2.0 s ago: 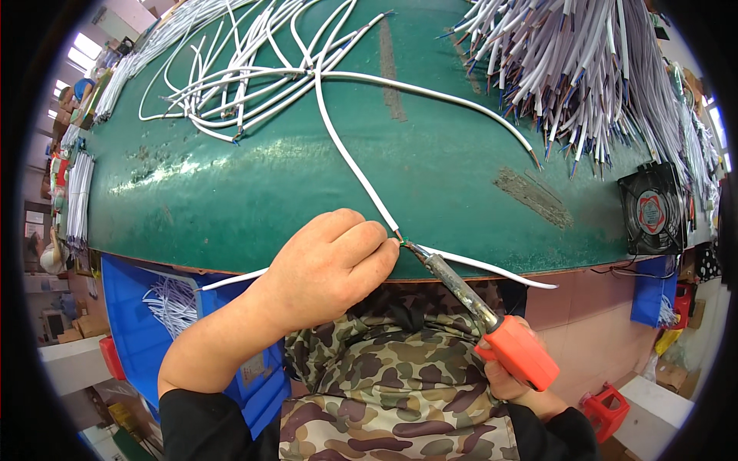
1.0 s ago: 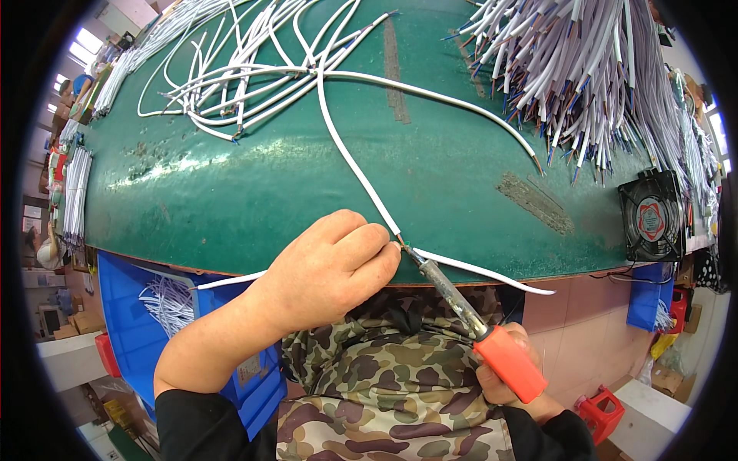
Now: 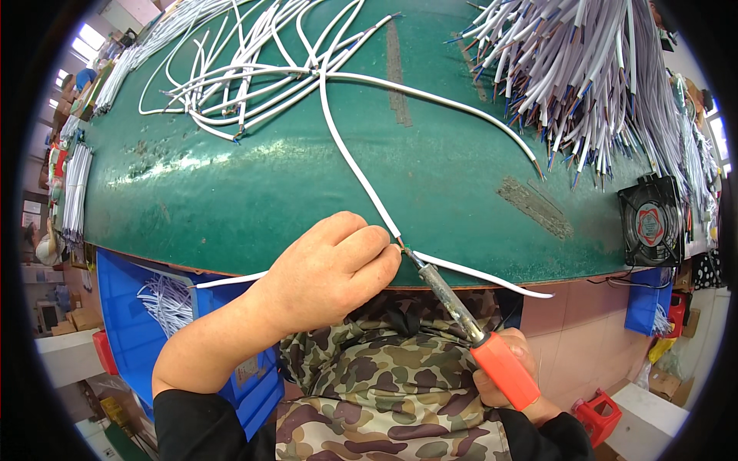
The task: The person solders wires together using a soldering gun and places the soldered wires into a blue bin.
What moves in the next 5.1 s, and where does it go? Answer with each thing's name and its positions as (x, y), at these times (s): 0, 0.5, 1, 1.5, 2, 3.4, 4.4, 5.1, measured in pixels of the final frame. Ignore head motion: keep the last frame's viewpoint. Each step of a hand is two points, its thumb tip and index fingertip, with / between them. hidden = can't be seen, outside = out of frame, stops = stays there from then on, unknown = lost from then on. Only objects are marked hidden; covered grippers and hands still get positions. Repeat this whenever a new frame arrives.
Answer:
orange soldering gun: (495, 357) (496, 359) (494, 357) (493, 357) (506, 362) (612, 327) (655, 283) (495, 191)
white three-branch cable: (401, 245) (401, 245) (402, 245) (402, 245) (403, 246) (322, 296) (430, 215) (400, 241)
right hand: (480, 363)/(483, 356) (480, 368)/(485, 357) (483, 361)/(481, 357) (480, 363)/(481, 356) (482, 375)/(483, 354) (588, 343)/(598, 320) (618, 344)/(628, 259) (474, 250)/(467, 194)

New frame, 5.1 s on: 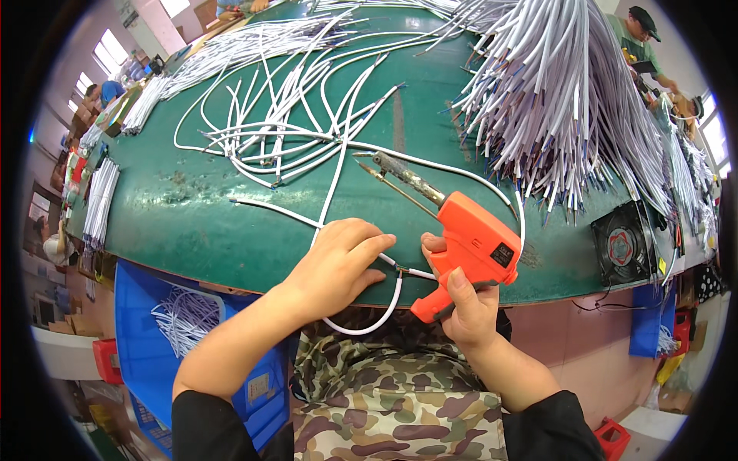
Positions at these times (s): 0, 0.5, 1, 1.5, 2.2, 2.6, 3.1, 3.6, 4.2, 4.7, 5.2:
orange soldering gun: (467, 232) (464, 234) (460, 241) (455, 247) (507, 338) (495, 350) (491, 351) (489, 353) (513, 361) (519, 358) (538, 356)
left hand: (378, 268)/(386, 244) (390, 275)/(388, 270) (379, 281)/(387, 274) (380, 285)/(387, 277) (384, 280)/(388, 275) (383, 282)/(389, 276) (383, 282)/(390, 276) (384, 281)/(390, 275) (384, 282)/(391, 276) (383, 279)/(389, 275) (378, 282)/(383, 271)

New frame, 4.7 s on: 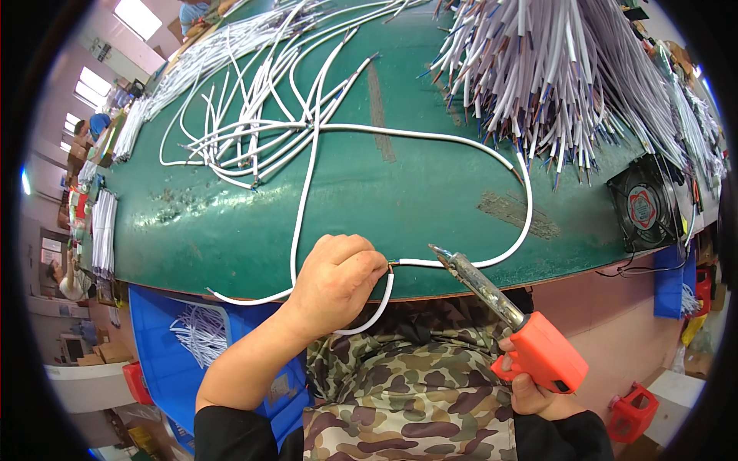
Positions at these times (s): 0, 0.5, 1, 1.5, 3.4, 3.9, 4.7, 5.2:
orange soldering gun: (539, 343) (559, 341) (654, 326) (624, 297) (420, 236) (411, 230) (412, 233) (405, 233)
white three-branch cable: (391, 264) (386, 265) hidden hidden (172, 166) stops
right hand: (505, 374)/(503, 361) (535, 377)/(526, 359) (630, 357)/(631, 313) (605, 335)/(604, 288) (416, 285)/(402, 240) (408, 282)/(395, 235) (408, 283)/(391, 239) (403, 284)/(387, 240)

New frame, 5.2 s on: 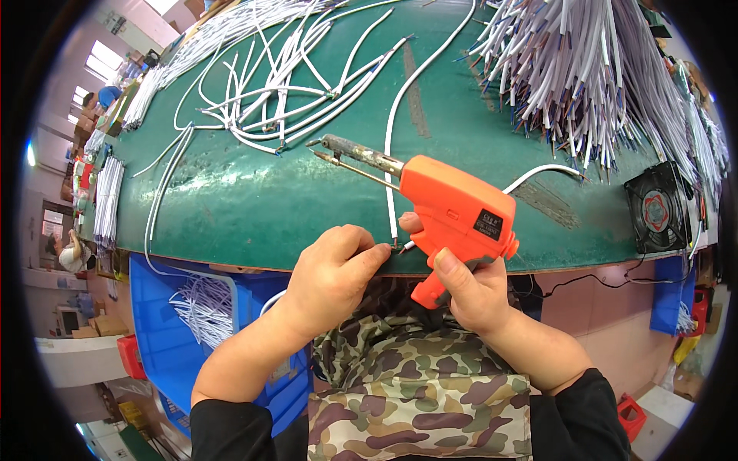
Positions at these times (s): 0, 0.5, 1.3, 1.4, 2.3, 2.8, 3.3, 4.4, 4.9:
orange soldering gun: (446, 204) (442, 207) (436, 196) (432, 199) (547, 316) (523, 333) stops
white three-branch cable: (397, 247) (399, 248) (404, 250) (404, 250) (412, 252) stops
left hand: (370, 266)/(384, 251) (378, 263)/(385, 250) (385, 268)/(393, 254) (386, 270)/(394, 257) (390, 268)/(399, 256) (393, 267)/(399, 258) stops
right hand: (442, 254)/(425, 211) (429, 265)/(419, 216) (433, 246)/(415, 207) (432, 248)/(412, 211) (520, 351)/(517, 326) (506, 362)/(505, 338) (505, 358)/(505, 340) (510, 365)/(506, 349) (502, 366)/(502, 348)

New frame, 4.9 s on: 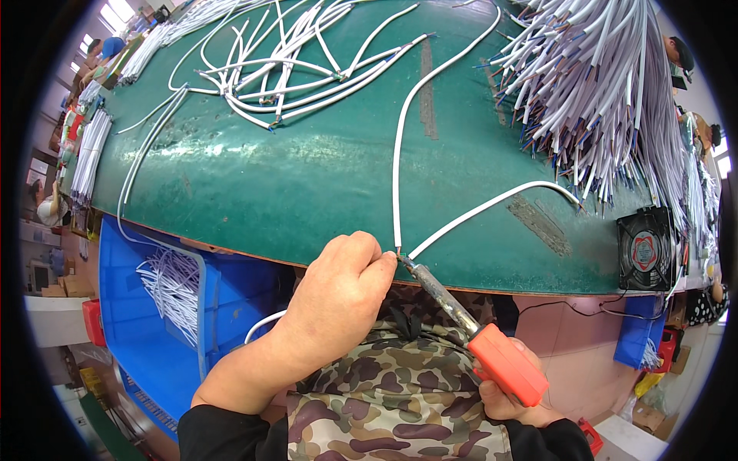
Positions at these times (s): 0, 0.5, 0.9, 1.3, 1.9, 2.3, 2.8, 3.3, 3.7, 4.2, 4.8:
orange soldering gun: (498, 354) (495, 356) (496, 355) (519, 358) (523, 359) (525, 357) (536, 355) (608, 342) (669, 359) (592, 235) (514, 198)
white three-branch cable: (400, 256) (401, 256) (401, 256) (401, 257) (399, 257) (399, 257) (395, 257) (334, 361) hidden (454, 228) (444, 246)
left hand: (383, 269)/(384, 266) (382, 269)/(385, 266) (383, 268)/(384, 266) (384, 268)/(385, 266) (377, 270)/(386, 260) (377, 269)/(386, 259) (380, 235)/(413, 223) (331, 391)/(368, 354) unknown
right hand: (477, 384)/(478, 365) (476, 380)/(477, 367) (481, 382)/(484, 364) (484, 391)/(509, 349) (497, 385)/(497, 358) (495, 388)/(512, 351) (507, 391)/(516, 357) (585, 369)/(590, 339) (643, 383)/(656, 349) (583, 288)/(566, 222) (510, 241)/(490, 194)

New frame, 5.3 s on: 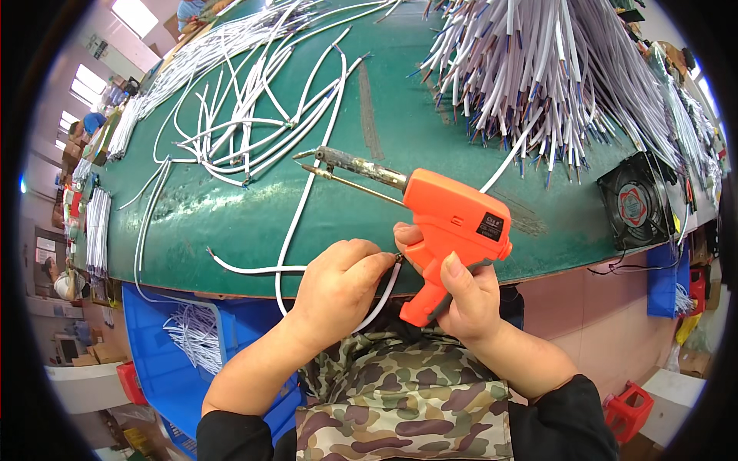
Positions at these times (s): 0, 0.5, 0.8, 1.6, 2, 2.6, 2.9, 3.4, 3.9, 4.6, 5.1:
orange soldering gun: (447, 214) (444, 213) (444, 214) (523, 321) (515, 324) (513, 328) (514, 328) (526, 326) (545, 323) (638, 295) (599, 249)
right hand: (450, 261)/(425, 219) (448, 256)/(421, 222) (446, 256)/(420, 222) (506, 362)/(512, 317) (506, 357)/(502, 342) (501, 361)/(507, 339) (497, 370)/(513, 321) (510, 366)/(517, 324) (527, 359)/(523, 348) (621, 342)/(632, 272) (597, 295)/(579, 239)

